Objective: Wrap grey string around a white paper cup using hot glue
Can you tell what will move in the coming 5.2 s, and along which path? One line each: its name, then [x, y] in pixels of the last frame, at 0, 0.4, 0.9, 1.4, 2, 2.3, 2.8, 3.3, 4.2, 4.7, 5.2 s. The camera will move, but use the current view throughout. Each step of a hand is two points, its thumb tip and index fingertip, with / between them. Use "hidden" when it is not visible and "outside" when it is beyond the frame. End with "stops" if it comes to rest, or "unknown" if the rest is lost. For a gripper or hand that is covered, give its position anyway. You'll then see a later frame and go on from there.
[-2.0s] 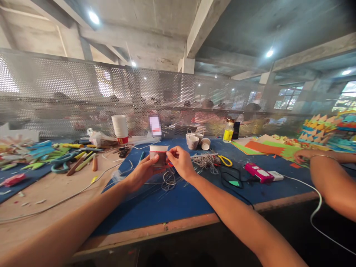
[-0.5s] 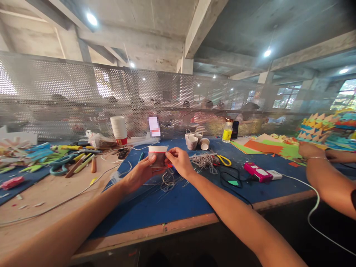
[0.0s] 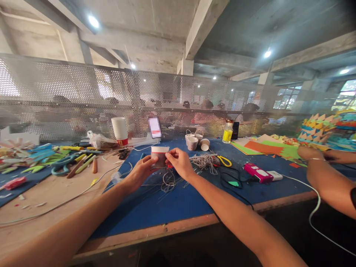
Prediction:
white paper cup with red stripe: [160, 156] [159, 158] [159, 157] [159, 158] [159, 157] [158, 157] [154, 156] [153, 153] [151, 153] stops
blue hot glue gun: hidden hidden hidden hidden hidden hidden hidden [170, 163] [174, 146] [180, 137] [170, 155]
left hand: [158, 157]/[164, 155] [164, 160]/[164, 156] [163, 161]/[165, 157] [162, 161]/[166, 158] [162, 161]/[167, 158] [161, 159]/[166, 156] [157, 157]/[160, 154] [156, 157]/[157, 154] stops
right hand: [165, 154]/[168, 156] [164, 155]/[167, 158] [164, 155]/[167, 158] [165, 155]/[167, 158] [165, 156]/[168, 157] [165, 154]/[166, 158] [159, 163]/[159, 165] [174, 159]/[177, 161] [175, 150]/[178, 152] [175, 143]/[176, 145] [165, 159]/[166, 163]

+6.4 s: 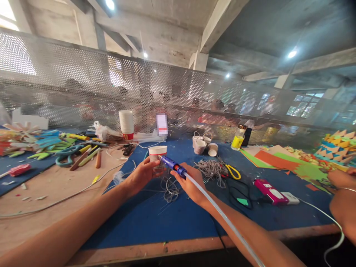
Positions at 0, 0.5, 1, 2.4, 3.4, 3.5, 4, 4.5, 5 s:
blue hot glue gun: [175, 167] [174, 167] [174, 167] [175, 166] [176, 166] [176, 166] [177, 165] [177, 164] [187, 154]
left hand: [161, 162]/[164, 155] [161, 162]/[164, 154] [161, 162]/[164, 155] [160, 160]/[164, 153] [157, 160]/[163, 154] [157, 160]/[164, 155] [156, 160]/[163, 155] [154, 159]/[162, 155] [153, 158]/[160, 155]
right hand: [172, 171]/[176, 172] [172, 171]/[177, 172] [172, 171]/[177, 172] [173, 169]/[178, 171] [175, 169]/[179, 170] [175, 169]/[179, 170] [175, 168]/[179, 169] [176, 168]/[180, 169] [182, 160]/[183, 164]

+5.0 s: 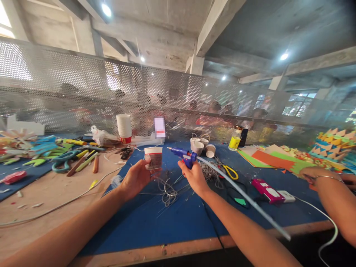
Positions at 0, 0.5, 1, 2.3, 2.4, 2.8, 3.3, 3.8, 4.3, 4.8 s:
white paper cup with red stripe: [154, 159] [158, 161] [160, 163] [164, 166] stops
blue hot glue gun: [185, 156] [184, 160] [181, 165] hidden hidden hidden hidden hidden hidden hidden
left hand: [151, 161]/[158, 158] [158, 164]/[163, 158] [161, 167]/[165, 161] [168, 172]/[169, 162] stops
right hand: [180, 162]/[181, 166] [181, 163]/[185, 171] [182, 165]/[189, 170] [173, 170]/[173, 170] [173, 169]/[173, 170] [175, 165]/[176, 167] stops

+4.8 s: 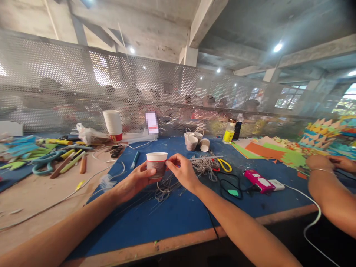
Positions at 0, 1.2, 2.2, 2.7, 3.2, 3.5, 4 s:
blue hot glue gun: hidden hidden hidden hidden [170, 163] [174, 163] [176, 157]
left hand: [157, 169]/[163, 160] [160, 169]/[163, 162] [160, 170]/[165, 163] [159, 167]/[163, 160] [157, 165]/[160, 159] [154, 164]/[159, 159] [152, 163]/[160, 160]
right hand: [166, 162]/[169, 164] [166, 162]/[169, 164] [165, 163]/[168, 166] [164, 166]/[164, 166] [172, 158]/[173, 162] [178, 165]/[183, 165] [180, 161]/[184, 165]

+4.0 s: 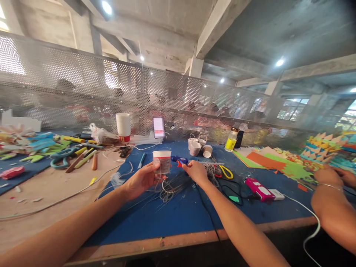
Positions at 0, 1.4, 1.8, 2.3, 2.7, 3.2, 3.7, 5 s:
white paper cup with red stripe: [162, 162] [155, 159] stops
blue hot glue gun: [180, 161] [176, 161] [174, 163] stops
left hand: [161, 164]/[167, 162] [159, 160]/[160, 157] stops
right hand: [184, 165]/[187, 169] [172, 166]/[174, 169] [171, 168]/[176, 169] [171, 168]/[175, 168] [172, 168]/[176, 168] [172, 168]/[177, 168] [174, 168]/[177, 168] [175, 167]/[178, 168]

